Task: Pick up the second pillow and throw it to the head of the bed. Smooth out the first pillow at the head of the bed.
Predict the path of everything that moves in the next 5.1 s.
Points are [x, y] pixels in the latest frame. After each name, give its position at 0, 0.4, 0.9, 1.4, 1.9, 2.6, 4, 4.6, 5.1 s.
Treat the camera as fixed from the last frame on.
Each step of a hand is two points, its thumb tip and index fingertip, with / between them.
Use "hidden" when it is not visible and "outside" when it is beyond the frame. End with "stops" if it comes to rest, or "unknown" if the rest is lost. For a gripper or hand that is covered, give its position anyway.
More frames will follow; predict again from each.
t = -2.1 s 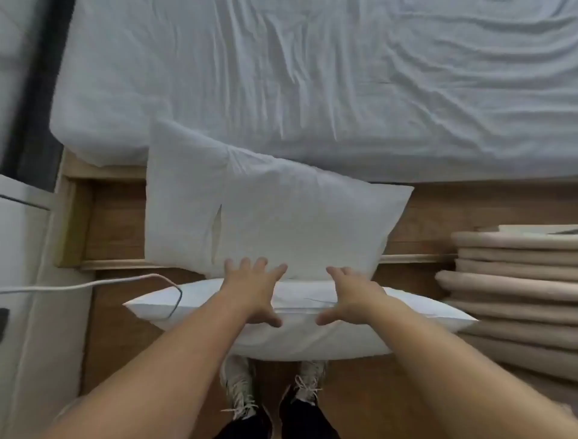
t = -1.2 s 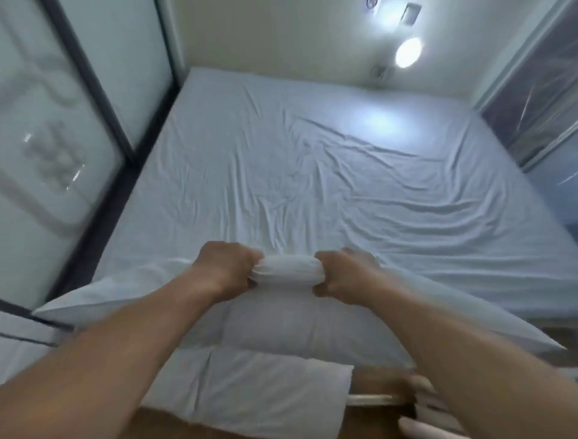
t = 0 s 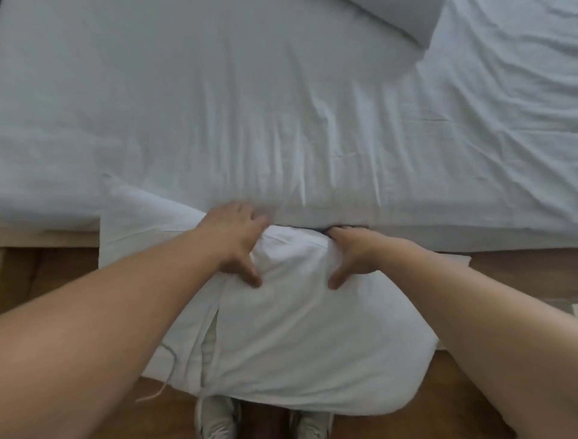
white pillow: [402, 14] [402, 14] [402, 14] [402, 14] [402, 14] [402, 14] [402, 14] outside outside
white pillow: [284, 312] [275, 347] outside outside outside outside outside outside outside
left hand: [261, 286]/[265, 228] [229, 342]/[227, 307] unknown
right hand: [325, 291]/[321, 238] [318, 359]/[316, 327] unknown

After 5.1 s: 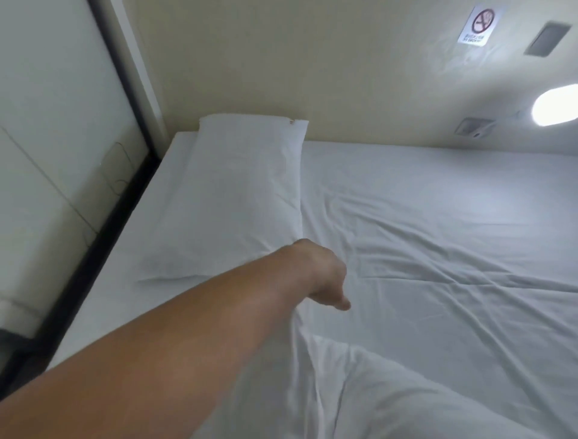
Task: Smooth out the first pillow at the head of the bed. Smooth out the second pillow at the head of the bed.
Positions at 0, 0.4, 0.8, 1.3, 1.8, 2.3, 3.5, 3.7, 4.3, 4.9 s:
white pillow: [263, 378] outside outside hidden hidden hidden hidden hidden outside outside
white pillow: [237, 199] [237, 199] [237, 199] [240, 211] [219, 218] stops

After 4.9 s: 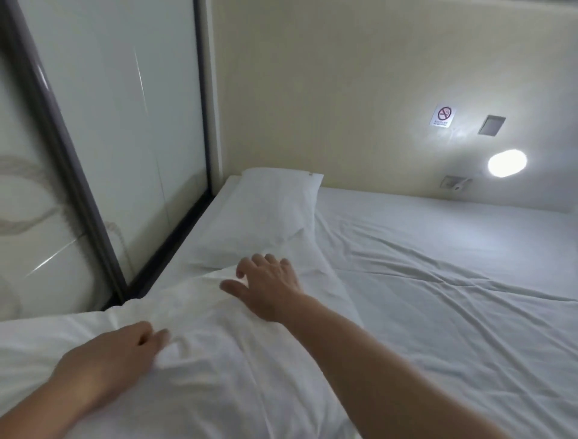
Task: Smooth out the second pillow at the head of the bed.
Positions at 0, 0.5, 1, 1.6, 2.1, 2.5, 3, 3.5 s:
white pillow: [217, 362] [199, 403] [188, 426] [209, 392] [203, 397] [205, 388] [210, 396] [210, 396]
left hand: [167, 324]/[143, 354] [185, 399]/[143, 336] [175, 383]/[161, 395] [139, 389]/[124, 387] [165, 365]/[139, 345] [154, 371]/[127, 354] [168, 355]/[152, 325] outside/[108, 433]
right hand: [222, 283]/[241, 279] [262, 365]/[311, 345] [271, 340]/[294, 317] [264, 368]/[288, 337] [261, 367]/[294, 355] [261, 356]/[293, 330] [281, 328]/[299, 307] outside/[241, 406]

